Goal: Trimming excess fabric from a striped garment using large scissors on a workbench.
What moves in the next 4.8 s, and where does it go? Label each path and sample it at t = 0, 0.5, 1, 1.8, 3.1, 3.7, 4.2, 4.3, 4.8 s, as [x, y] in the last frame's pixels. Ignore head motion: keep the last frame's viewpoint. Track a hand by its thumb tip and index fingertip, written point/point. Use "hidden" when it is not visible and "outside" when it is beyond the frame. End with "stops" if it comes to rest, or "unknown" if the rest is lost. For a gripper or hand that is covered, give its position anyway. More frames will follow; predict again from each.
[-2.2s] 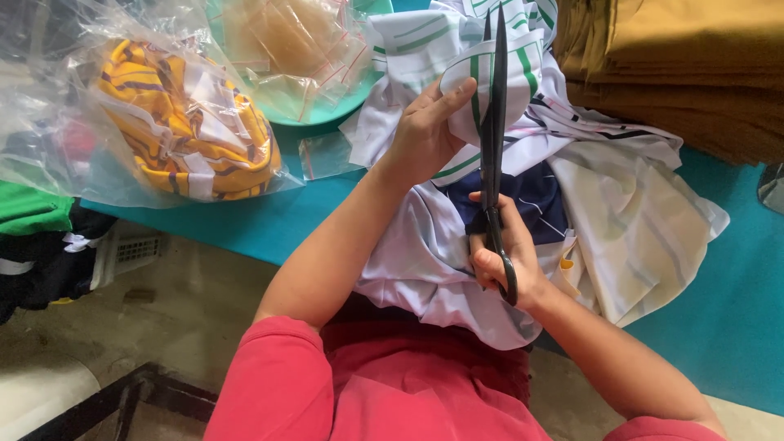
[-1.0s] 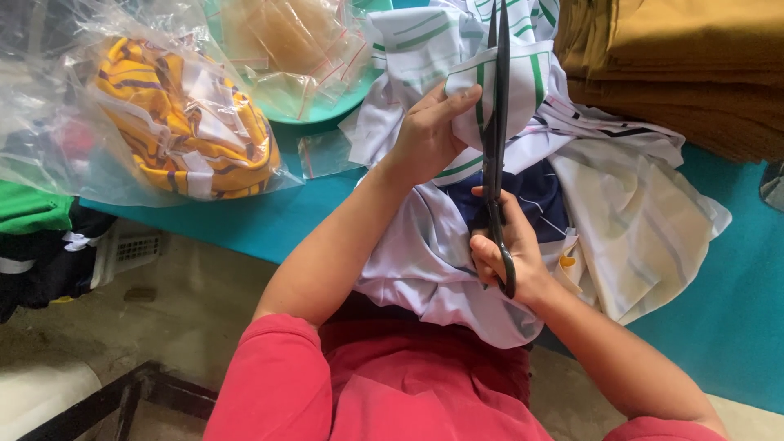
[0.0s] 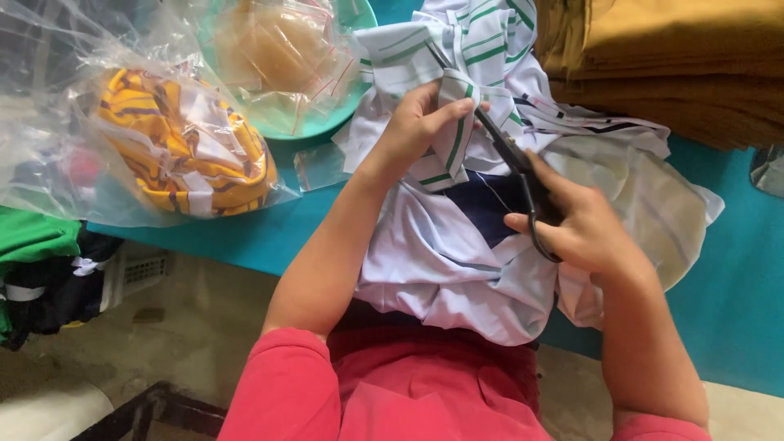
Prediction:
large black tailor scissors: [511, 157] [591, 189] [597, 194] stops
narrow white strip with green stripe: [451, 135] [449, 147] [448, 147] [554, 292] [488, 311] [494, 258] [539, 229] [502, 270] [473, 262]
left hand: [471, 101]/[477, 102] [473, 121]/[454, 128] [473, 122]/[457, 124] [590, 288]/[568, 282] [486, 267]/[494, 271] [521, 171]/[513, 175] [481, 227]/[518, 231] [462, 217]/[504, 222] [480, 277]/[495, 242]
right hand: [510, 223]/[521, 152] [622, 252]/[628, 198] [590, 280]/[624, 265] [546, 312]/[606, 212] [500, 332]/[544, 269] [474, 306]/[464, 314] [530, 266]/[525, 260] [537, 272]/[483, 270] [493, 265]/[489, 227]

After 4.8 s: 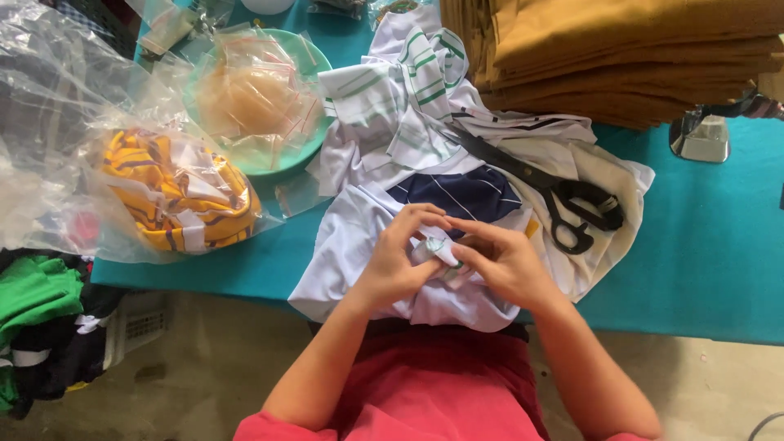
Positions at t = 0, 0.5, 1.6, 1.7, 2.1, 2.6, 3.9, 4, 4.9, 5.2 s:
narrow white strip with green stripe: [439, 250] [404, 30] hidden hidden hidden hidden hidden hidden hidden hidden
white fabric panel with green stripes: [402, 91] [402, 91] [402, 91] [402, 91] [402, 91] [402, 91] [395, 104] [376, 110] [452, 247] [428, 242]
left hand: [447, 262]/[452, 228] [417, 222]/[406, 233] [409, 235]/[429, 236] [431, 254]/[439, 261] [524, 279]/[510, 277] [512, 284]/[513, 264] [347, 128]/[351, 119] [296, 123]/[306, 115] [426, 344]/[427, 323] [405, 203]/[394, 196]
right hand: [456, 249]/[448, 218] [438, 31]/[431, 32] [524, 262]/[518, 237] [505, 254]/[508, 234] [479, 244]/[473, 192] [456, 262]/[461, 222] [544, 191]/[552, 172] [553, 183]/[558, 177] [472, 245]/[469, 237] [465, 296]/[460, 290]

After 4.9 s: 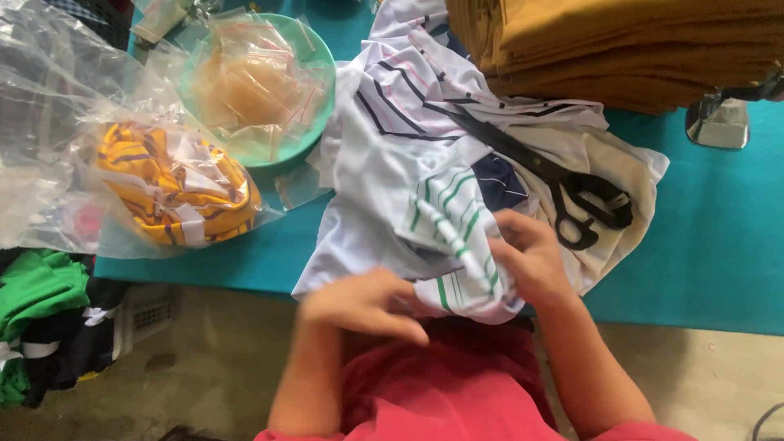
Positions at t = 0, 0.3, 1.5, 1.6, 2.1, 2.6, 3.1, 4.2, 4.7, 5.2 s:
white fabric panel with green stripes: [456, 243] [430, 238] [408, 248] [408, 237] [445, 234] [525, 235] [511, 219] [423, 125] [405, 133] [394, 127]
left hand: [429, 342]/[430, 320] [406, 198]/[395, 190] [361, 209]/[379, 205] [370, 214]/[382, 201] [441, 294]/[447, 261] [473, 263]/[470, 237] [444, 198]/[444, 173] [273, 24]/[304, 8] [212, 6]/outside [386, 165]/[374, 215]
right hand: [476, 241]/[473, 232] [469, 293]/[464, 287] [527, 210]/[522, 230] [483, 253]/[487, 263] [474, 241]/[468, 224] [612, 279]/[640, 244] [582, 302]/[602, 239] [457, 243]/[483, 193] [458, 258]/[508, 202] [435, 282]/[456, 236]

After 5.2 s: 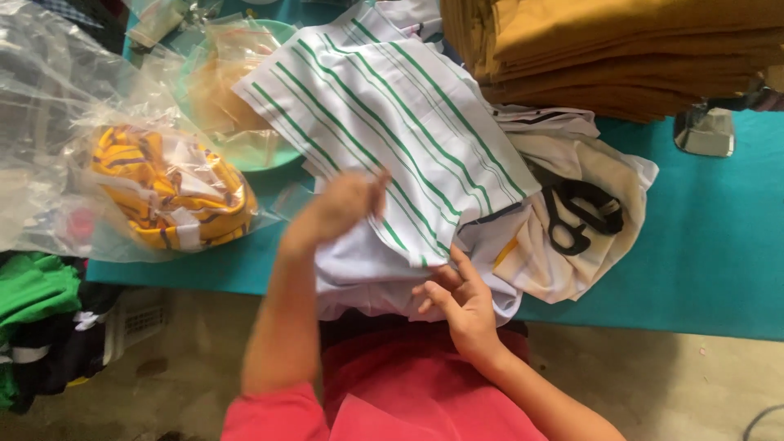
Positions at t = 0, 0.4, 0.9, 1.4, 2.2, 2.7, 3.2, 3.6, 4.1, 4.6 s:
large black tailor scissors: [549, 184] [549, 184] [549, 184] [549, 184] [549, 184] [549, 184] [549, 184] [549, 184] [534, 189] [572, 215]
white fabric panel with green stripes: [390, 135] [380, 139] [384, 151] [394, 166] [410, 173] [432, 139] [429, 133] [436, 131] [432, 143] [433, 145]
left hand: [381, 172]/[370, 220] [403, 230]/[393, 244] [402, 248]/[411, 241] [324, 141]/[334, 156] [384, 49]/[387, 29] [442, 69]/[427, 41] [403, 213]/[392, 210] [399, 216]/[382, 190] [405, 242]/[412, 221] [404, 243]/[413, 228]
right hand: [429, 287]/[450, 242] [426, 319]/[420, 268] [491, 217]/[511, 189] [501, 249]/[507, 240] [504, 247]/[509, 239] [510, 235]/[510, 200] [505, 233]/[498, 209] [548, 225]/[576, 179] [569, 229]/[575, 184] [615, 260]/[612, 211]

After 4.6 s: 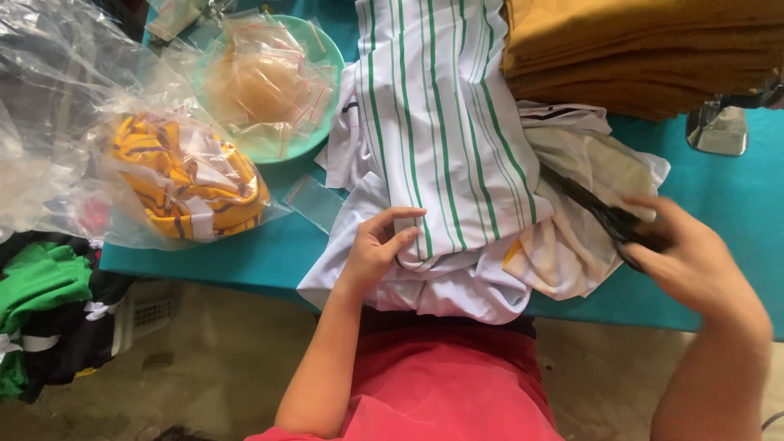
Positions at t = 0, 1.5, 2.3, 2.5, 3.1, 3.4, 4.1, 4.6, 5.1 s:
large black tailor scissors: [586, 200] [568, 168] [541, 183] [547, 184] [570, 176] [558, 184] [575, 196] [528, 193] [657, 117]
white fabric panel with green stripes: [445, 132] [443, 133] [433, 141] [430, 141] [440, 142] [447, 146] [442, 139] [437, 137] [463, 144]
left hand: [414, 230]/[423, 216] [415, 248]/[423, 226] [416, 235]/[421, 217] [414, 233]/[419, 214] [409, 229]/[415, 218] [416, 233]/[419, 222] [415, 235]/[417, 220] [412, 233]/[416, 218] [453, 221]/[461, 192]
right hand: [626, 251]/[623, 202] [532, 218]/[578, 197] [516, 225]/[557, 207] [524, 222]/[562, 208] [529, 224]/[575, 206] [529, 229]/[576, 209] [527, 233]/[570, 207] [519, 240]/[548, 209] [597, 189]/[636, 149]

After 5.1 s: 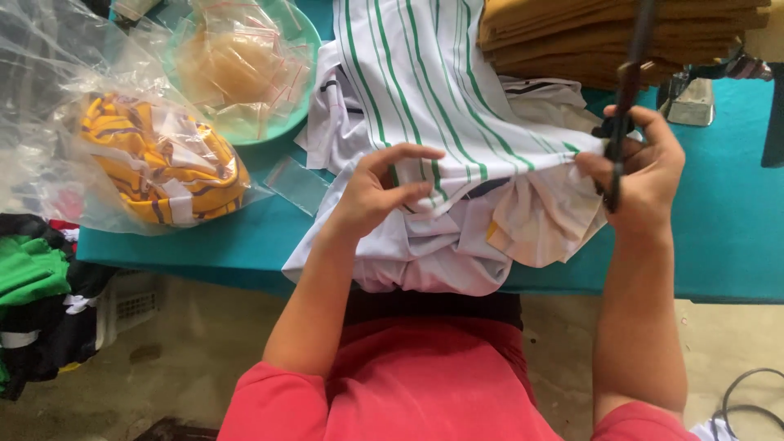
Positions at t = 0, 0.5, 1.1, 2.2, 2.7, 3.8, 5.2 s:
large black tailor scissors: [627, 86] [626, 135] [566, 155] [589, 180] [472, 224] [461, 275] [451, 257]
left hand: [433, 193]/[440, 164] [427, 222]/[447, 208] [430, 216]/[437, 168] [435, 196]/[440, 158] [431, 195]/[436, 160] [434, 199]/[430, 158] [441, 215]/[439, 162]
right hand: [572, 158]/[608, 118] [571, 187]/[601, 166] [529, 203]/[575, 178] [556, 249]/[572, 214] [487, 314]/[457, 252] [481, 347]/[453, 300] [449, 336]/[443, 298]

